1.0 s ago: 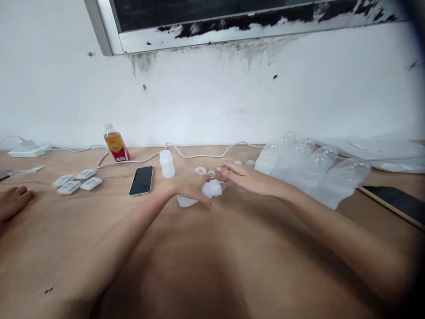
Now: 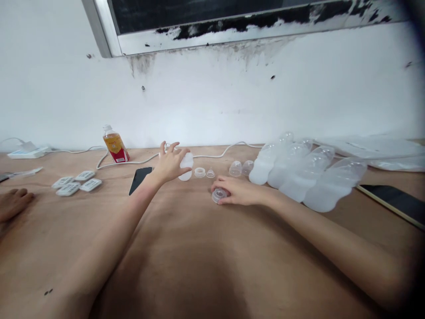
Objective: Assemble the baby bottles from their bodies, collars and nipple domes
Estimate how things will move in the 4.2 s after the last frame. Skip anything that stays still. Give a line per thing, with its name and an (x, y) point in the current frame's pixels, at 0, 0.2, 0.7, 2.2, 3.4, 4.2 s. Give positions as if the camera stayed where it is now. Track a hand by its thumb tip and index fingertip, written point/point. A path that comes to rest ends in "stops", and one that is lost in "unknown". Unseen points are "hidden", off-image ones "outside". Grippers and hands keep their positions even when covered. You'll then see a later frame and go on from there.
frosted bottle body: (185, 166) (181, 164) (179, 164) stops
white screw collar: (219, 197) (219, 196) (214, 193) (193, 172) stops
clear silicone nipple: (220, 192) (219, 192) (214, 189) (220, 171) (223, 172) hidden
left hand: (191, 169)/(189, 153) (185, 165)/(184, 152) (182, 164)/(180, 149) (194, 171)/(195, 169) (192, 175)/(194, 168) (230, 195)/(225, 172)
right hand: (219, 202)/(213, 195) (218, 201)/(214, 194) (210, 194)/(210, 189) (222, 171)/(218, 169) (221, 171)/(216, 161) (228, 175)/(234, 173)

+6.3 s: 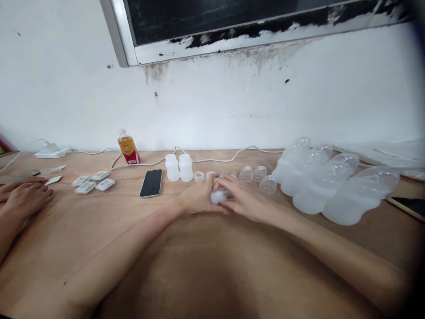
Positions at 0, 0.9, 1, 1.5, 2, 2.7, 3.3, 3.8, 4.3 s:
frosted bottle body: (211, 196) (211, 196) (210, 195) (183, 197) (168, 180) stops
white screw collar: (218, 196) (218, 195) (218, 193) (226, 192) (225, 204) (225, 205) (222, 204) (219, 193) (213, 186)
clear silicone nipple: (224, 193) (225, 191) (225, 189) (231, 189) (227, 200) (227, 200) (224, 199) (231, 183) (227, 185)
left hand: (227, 214)/(221, 182) (226, 213)/(220, 178) (227, 211)/(219, 177) (194, 191)/(184, 181) (176, 180)/(165, 170) (176, 184)/(170, 176) (198, 196)/(195, 179) (222, 199)/(221, 189) (211, 191)/(211, 180)
right hand: (222, 203)/(217, 196) (227, 195)/(223, 191) (228, 194)/(223, 190) (232, 192)/(233, 189) (226, 203)/(230, 202) (227, 201)/(229, 201) (223, 199)/(225, 200) (229, 183)/(229, 183) (227, 187)/(228, 178)

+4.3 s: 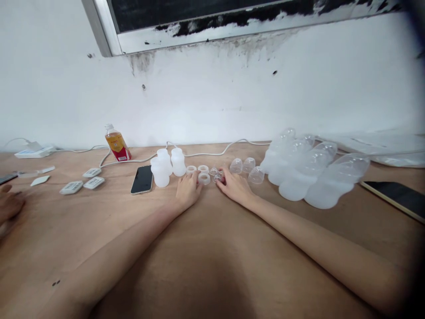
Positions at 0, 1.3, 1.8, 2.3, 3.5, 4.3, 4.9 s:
frosted bottle body: (297, 182) hidden (199, 198) (200, 195) (201, 195) (198, 195) (200, 198)
white screw collar: hidden hidden (225, 196) (214, 191) (213, 190) (213, 185) (238, 178)
clear silicone nipple: hidden hidden (236, 196) (225, 190) (218, 186) (220, 180) (246, 175)
clear dome cap: (323, 154) hidden (235, 195) (251, 179) (242, 173) stops
left hand: (202, 184)/(202, 173) (216, 191)/(216, 178) (233, 207)/(229, 188) (230, 199)/(222, 171) (226, 209)/(217, 176) (226, 203)/(216, 174) (230, 201)/(216, 184)

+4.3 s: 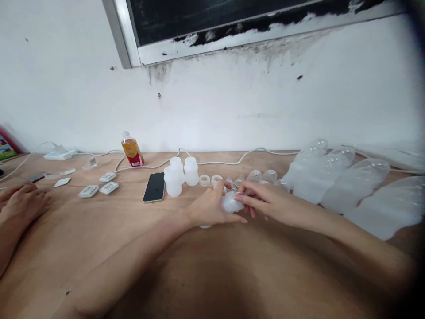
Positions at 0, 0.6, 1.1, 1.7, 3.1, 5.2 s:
frosted bottle body: (214, 211) (216, 214) (196, 185) (192, 182) stops
white screw collar: (232, 202) (265, 199) (250, 214) (250, 217) (207, 190) hidden
clear silicone nipple: (240, 198) (275, 196) (252, 210) (253, 212) (248, 193) (247, 193)
left hand: (248, 225)/(234, 190) (253, 224)/(235, 201) (207, 183)/(198, 173) (196, 178)/(194, 165) (203, 200)/(208, 198) (230, 189)/(237, 203)
right hand: (237, 199)/(238, 203) (260, 205)/(250, 198) (249, 215)/(246, 214) (254, 215)/(250, 213) (252, 194)/(246, 190) unknown

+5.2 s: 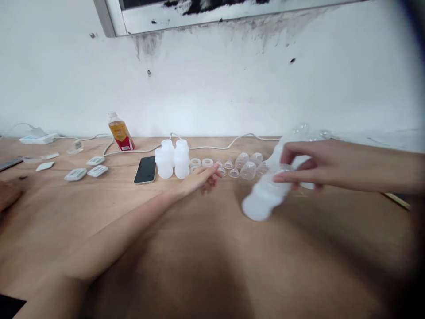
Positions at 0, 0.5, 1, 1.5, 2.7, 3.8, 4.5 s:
frosted bottle body: hidden (209, 192) (211, 195) (196, 188) (200, 190) (207, 195) (202, 196)
white screw collar: hidden (227, 190) (231, 194) (210, 175) (216, 180) (226, 193) (224, 190)
clear silicone nipple: hidden (238, 187) (243, 194) (217, 170) (225, 175) (236, 190) (235, 187)
clear dome cap: hidden (239, 187) (244, 194) (269, 190) (266, 179) stops
left hand: (219, 166)/(224, 180) (228, 201)/(226, 182) (238, 207)/(233, 189) (216, 184)/(208, 186) (222, 190)/(218, 185) (236, 215)/(232, 192) (232, 212)/(232, 189)

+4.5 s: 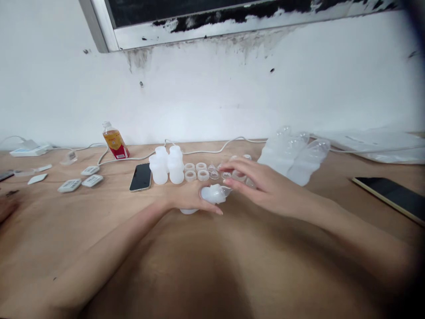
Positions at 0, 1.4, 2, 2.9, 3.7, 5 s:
frosted bottle body: (195, 200) hidden (161, 183) (156, 182) stops
white screw collar: (216, 194) (220, 203) (220, 207) (218, 206) (206, 187) (205, 185)
clear silicone nipple: (226, 191) (220, 198) (220, 201) (219, 200) (221, 184) (219, 183)
capped baby bottle: (308, 163) (308, 163) (308, 163) (308, 163) (308, 163) (289, 169)
right hand: (229, 189)/(219, 185) (215, 206)/(212, 198) (216, 201)/(213, 198) (215, 197)/(218, 197) (218, 187)/(219, 174) (278, 163)/(287, 153)

